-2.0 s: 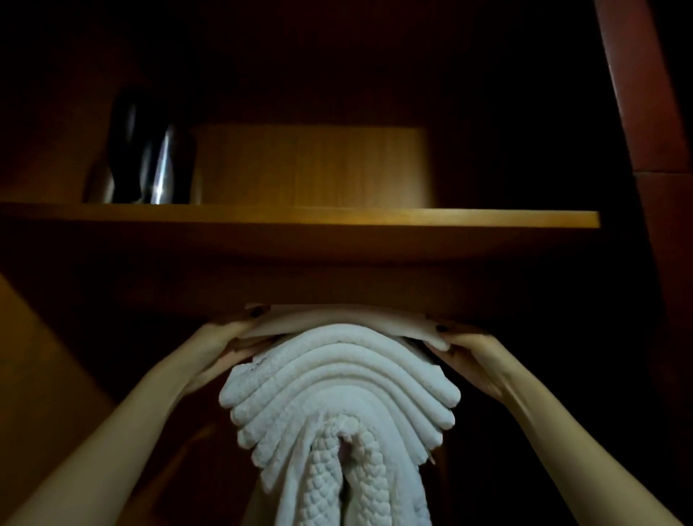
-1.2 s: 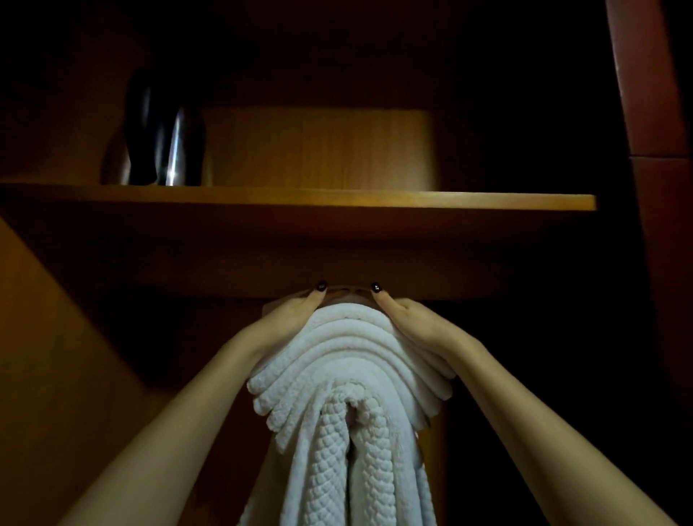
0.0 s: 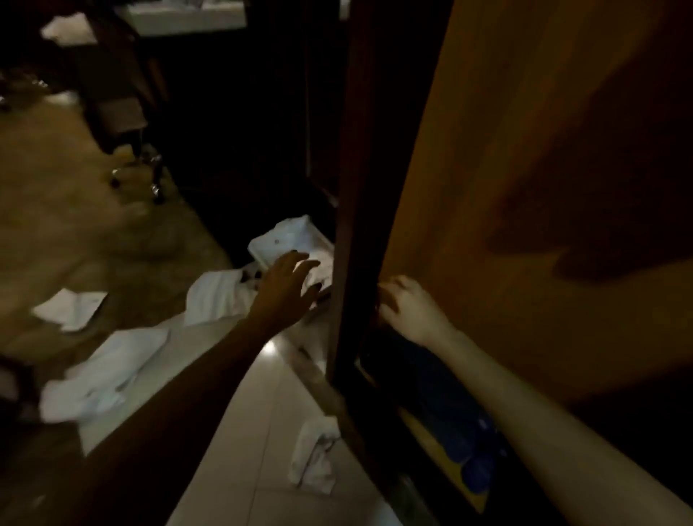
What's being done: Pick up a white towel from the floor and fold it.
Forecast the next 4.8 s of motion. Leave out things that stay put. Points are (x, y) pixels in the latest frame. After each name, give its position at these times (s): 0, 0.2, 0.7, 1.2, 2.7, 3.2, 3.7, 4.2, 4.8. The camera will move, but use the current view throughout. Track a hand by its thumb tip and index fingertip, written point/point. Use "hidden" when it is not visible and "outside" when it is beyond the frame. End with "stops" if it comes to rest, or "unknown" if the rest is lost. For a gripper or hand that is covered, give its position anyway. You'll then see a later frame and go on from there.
white towel with purple flower: (314, 453) (314, 453) (314, 453) (314, 453) (408, 404) (448, 431) outside outside outside
left hand: (315, 286)/(313, 264) (289, 358)/(288, 337) (299, 443)/(295, 427) (311, 453)/(305, 440) (365, 304)/(371, 324) (457, 281)/(439, 271) (446, 391)/(428, 391) (446, 402)/(396, 381) (382, 370)/(422, 331)
right hand: (380, 302)/(381, 278) (345, 356)/(346, 339) (325, 436)/(327, 424) (318, 435)/(319, 434) (438, 357)/(421, 338) (555, 354)/(520, 369) (578, 486)/outside outside outside

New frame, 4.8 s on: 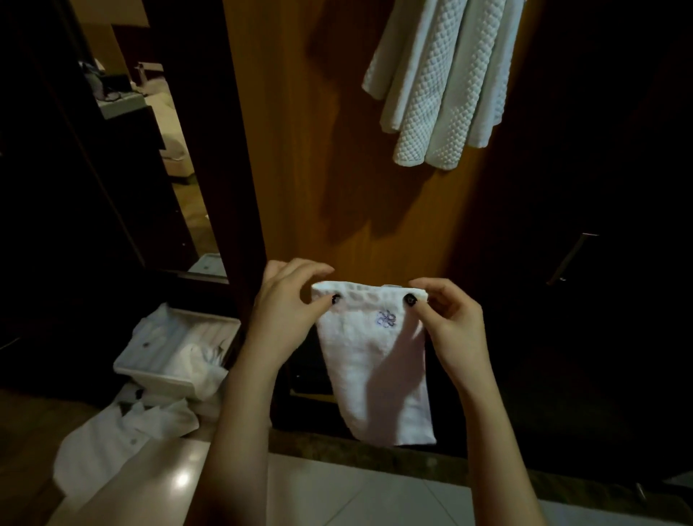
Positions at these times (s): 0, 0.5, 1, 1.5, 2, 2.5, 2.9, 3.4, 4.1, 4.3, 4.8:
white towel with purple flower: (377, 363) (378, 370) (370, 335) (373, 360) (401, 360) (399, 333) (382, 282) (388, 279) (384, 294) (386, 303) (376, 287)
left hand: (331, 293)/(336, 266) (365, 318)/(366, 320) (371, 297)/(353, 296) (379, 302)/(358, 303) (378, 283)/(357, 282) (383, 269)/(407, 247) (373, 227)/(398, 187) (364, 215)/(374, 173) (371, 225)/(389, 196) (369, 229)/(385, 189) (364, 214)/(374, 178)
right hand: (409, 295)/(406, 285) (394, 310)/(388, 300) (398, 288)/(398, 281) (387, 300)/(384, 293) (395, 283)/(403, 291) (414, 245)/(415, 251) (395, 258)/(404, 251) (394, 259)/(393, 276) (396, 257)/(403, 277) (380, 264)/(384, 283) (385, 258)/(394, 257)

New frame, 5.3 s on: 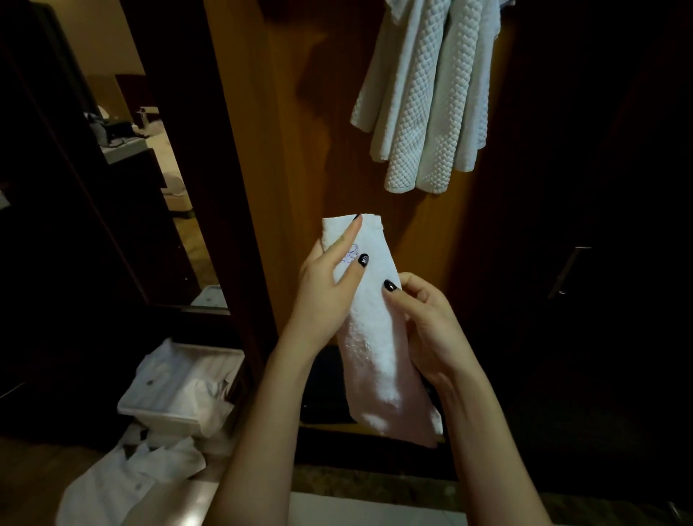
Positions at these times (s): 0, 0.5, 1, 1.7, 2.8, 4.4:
white towel with purple flower: (377, 328) (366, 332) (364, 282) (388, 265) (397, 247) outside
left hand: (361, 253)/(360, 210) (362, 253)/(377, 224) (355, 232)/(339, 177) (370, 215)/(340, 174) (381, 184)/(354, 138) outside
right hand: (379, 288)/(376, 289) (372, 287)/(367, 284) (378, 310)/(379, 300) (428, 321)/(445, 312) (443, 312)/(440, 334) outside

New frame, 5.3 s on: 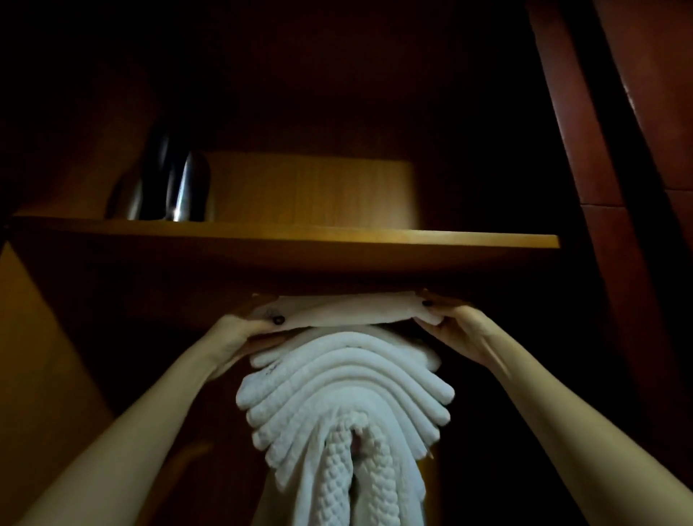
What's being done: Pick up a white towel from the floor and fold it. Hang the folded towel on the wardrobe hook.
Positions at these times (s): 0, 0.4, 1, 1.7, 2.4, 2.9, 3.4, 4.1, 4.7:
right hand: (424, 312)/(415, 293) (419, 333)/(411, 323) (364, 306)/(378, 342) (369, 312)/(374, 319) unknown

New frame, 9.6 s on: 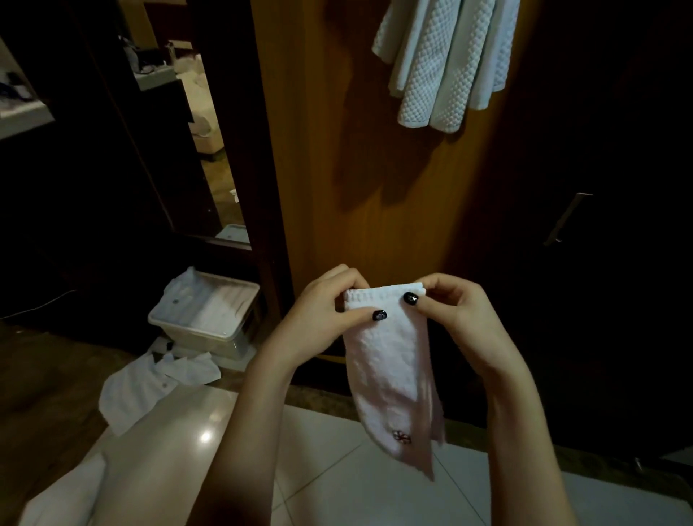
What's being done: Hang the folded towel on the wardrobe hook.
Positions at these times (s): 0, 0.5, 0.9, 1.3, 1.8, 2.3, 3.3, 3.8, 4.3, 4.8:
white towel with red flower: (394, 371) (384, 351) (389, 351) (397, 325) (381, 281) (383, 292) (379, 294) (367, 303) (380, 297) (357, 265)
left hand: (381, 308)/(368, 307) (387, 301)/(358, 305) (376, 291)/(362, 294) (392, 286)/(403, 237) (383, 236)/(402, 210) (383, 232)/(347, 179) (371, 237)/(356, 202) (354, 232)/(343, 204) (357, 245)/(374, 215) (309, 191)/(309, 161)
right hand: (402, 296)/(403, 302) (390, 297)/(385, 292) (391, 287)/(393, 294) (406, 247)/(412, 239) (398, 234)/(394, 245) (405, 219)/(401, 223) (386, 231)/(386, 238) (376, 236)/(390, 252) (381, 239)/(386, 261) (370, 292)/(375, 300)

